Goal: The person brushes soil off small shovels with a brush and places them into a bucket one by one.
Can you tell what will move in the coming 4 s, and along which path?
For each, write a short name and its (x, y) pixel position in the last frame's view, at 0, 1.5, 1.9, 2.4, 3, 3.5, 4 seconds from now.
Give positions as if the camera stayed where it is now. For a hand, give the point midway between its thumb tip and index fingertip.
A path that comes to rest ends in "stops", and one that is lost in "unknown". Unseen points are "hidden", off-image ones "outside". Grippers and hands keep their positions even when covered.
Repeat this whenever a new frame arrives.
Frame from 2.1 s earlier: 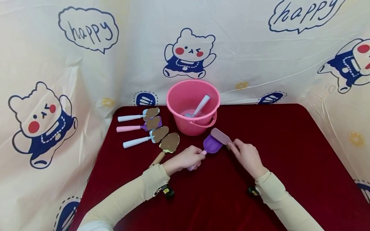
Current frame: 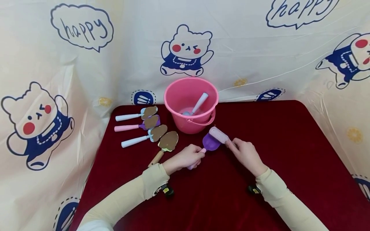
purple shovel with pink handle: (208, 146) (208, 143) (212, 144) (213, 144) stops
pink scrub brush: (221, 136) (236, 131) (226, 147) (230, 142) (232, 144) stops
left hand: (197, 158) (199, 157) (202, 157) (203, 156) stops
right hand: (224, 147) (234, 145) (222, 155) (226, 148) (228, 153) stops

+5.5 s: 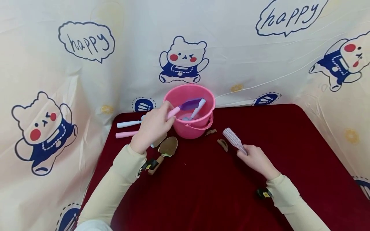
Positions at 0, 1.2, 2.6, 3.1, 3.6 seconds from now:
pink scrub brush: (235, 140) (232, 143) (231, 143) (226, 146) (214, 149)
green shovel with wooden handle: (164, 153) (164, 153) (166, 151) (183, 154) (200, 148)
left hand: (169, 114) (161, 114) (156, 161) (169, 163) (189, 160)
right hand: (236, 154) (233, 157) (229, 156) (227, 157) (218, 154)

